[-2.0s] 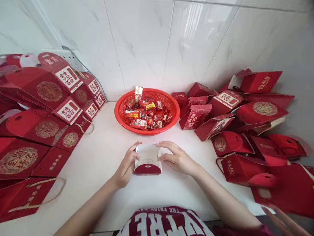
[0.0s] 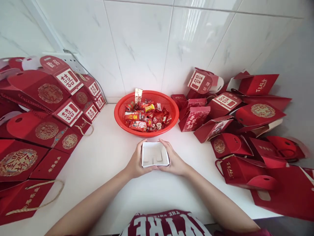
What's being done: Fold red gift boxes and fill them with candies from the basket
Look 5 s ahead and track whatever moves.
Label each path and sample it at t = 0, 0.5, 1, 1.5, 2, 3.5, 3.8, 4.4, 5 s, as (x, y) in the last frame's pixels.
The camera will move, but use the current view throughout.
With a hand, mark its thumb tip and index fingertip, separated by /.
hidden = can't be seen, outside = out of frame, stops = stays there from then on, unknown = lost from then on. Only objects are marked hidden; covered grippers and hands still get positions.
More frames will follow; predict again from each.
red gift box with gold emblem and rounded flaps: (155, 155) (150, 150) stops
red candy packet with gold print: hidden hidden hidden hidden (150, 134) (151, 156) stops
dark red candy packet with white emblem: hidden hidden hidden hidden hidden hidden (156, 121) (156, 140) (151, 153)
left hand: (156, 169)/(146, 140) (151, 162)/(146, 139) stops
right hand: (156, 170)/(159, 140) (174, 120)/(168, 117) (149, 115)/(148, 116) (150, 117)/(149, 115) (154, 135)/(149, 132) (149, 118)/(151, 121) (154, 127)/(153, 120) (152, 135)/(146, 127) (149, 145)/(143, 148)

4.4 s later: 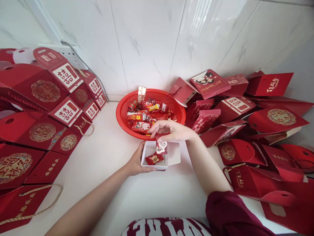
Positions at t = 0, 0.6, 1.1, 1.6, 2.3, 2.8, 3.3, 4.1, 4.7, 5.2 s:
red gift box with gold emblem and rounded flaps: (155, 156) (156, 157) (155, 155) (155, 158) (156, 166) (158, 177) (160, 185) (161, 183) (161, 178) (158, 177)
dark red candy packet with white emblem: (161, 146) (155, 159) (154, 152) (154, 152) hidden hidden hidden hidden hidden hidden
small red wrapped candy: hidden hidden (159, 122) (165, 120) (158, 177) (158, 177) (158, 177) hidden hidden hidden
left hand: (155, 170)/(152, 143) (155, 169)/(152, 143) (155, 170)/(151, 142) (155, 170)/(152, 143) (155, 172)/(152, 142) (141, 187)/(147, 150) (145, 177)/(152, 155) (147, 164)/(154, 152) (146, 160)/(149, 151) (144, 159)/(150, 150)
right hand: (158, 141)/(151, 132) (154, 151)/(147, 154) (160, 125)/(157, 128) (164, 110)/(158, 122) (181, 150)/(174, 147) (173, 193)/(165, 152) (173, 185)/(162, 163) (174, 188)/(165, 170) (171, 185)/(168, 182) (167, 175)/(172, 153)

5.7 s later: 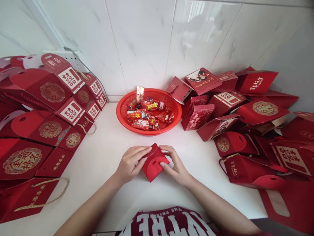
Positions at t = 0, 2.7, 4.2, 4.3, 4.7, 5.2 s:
red gift box with gold emblem and rounded flaps: (155, 163) (24, 112) stops
pinkish-red gift box with cord handles: (179, 90) (179, 90) (179, 90) (179, 90) (177, 88) (172, 164)
red gift box with slot handle: hidden hidden (235, 63) (219, 81) stops
left hand: (145, 158)/(151, 149) (122, 136)/(127, 122) (162, 172)/(170, 159) (162, 172)/(170, 159) (162, 174)/(170, 159) (141, 163)/(141, 167)
right hand: (162, 163)/(160, 149) (213, 133)/(209, 126) (230, 79)/(245, 65) (222, 83)/(226, 73) (183, 90)/(181, 83) (179, 134)/(173, 129)

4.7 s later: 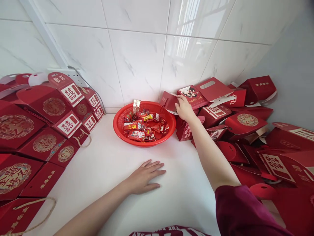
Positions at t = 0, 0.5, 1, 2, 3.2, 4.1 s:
pinkish-red gift box with cord handles: (171, 102) (167, 175) (153, 170) (154, 178) (153, 171) (155, 165)
left hand: (159, 188)/(167, 172) (137, 176)/(137, 181) (153, 167)/(154, 151) (142, 155)/(137, 168) (147, 193)/(155, 152) (157, 186)/(148, 150)
right hand: (177, 103)/(175, 98) (173, 145)/(167, 141) (160, 157)/(156, 156) (165, 201)/(155, 188) (158, 186)/(154, 181) (163, 175)/(167, 154)

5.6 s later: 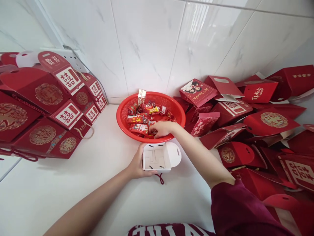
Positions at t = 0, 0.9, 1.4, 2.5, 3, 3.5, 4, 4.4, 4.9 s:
red candy packet with round logo: (153, 132) (153, 158) stops
dark red candy packet with white lettering: hidden hidden hidden hidden hidden (150, 133) (154, 134) (159, 160) (159, 160)
right hand: (156, 138)/(150, 135) (157, 139)/(156, 142) unknown

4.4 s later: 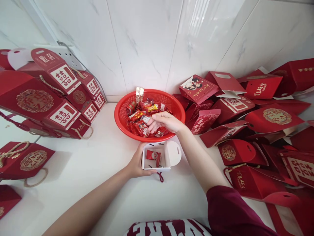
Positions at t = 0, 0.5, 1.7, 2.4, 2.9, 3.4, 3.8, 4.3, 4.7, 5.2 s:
pinkish-red gift box with cord handles: (156, 157) (156, 157) (158, 162) (160, 170) (164, 182) (157, 184) (134, 186) (58, 153) (42, 152) (51, 150)
left hand: (156, 173)/(152, 143) (155, 173)/(151, 143) (156, 173)/(152, 143) (134, 154)/(138, 147) (152, 188)/(151, 161) (149, 173)/(149, 165) (148, 186)/(140, 163) (62, 157)/(57, 143) (80, 139)/(65, 128) (175, 176)/(183, 168)
right hand: (152, 116)/(148, 125) (162, 127)/(161, 131) (166, 118)/(164, 113) (179, 168)/(175, 148) (170, 168)/(164, 157) (168, 175)/(163, 170) (157, 211)/(144, 209) (165, 187)/(156, 188) (168, 183)/(159, 181) (228, 113)/(218, 111)

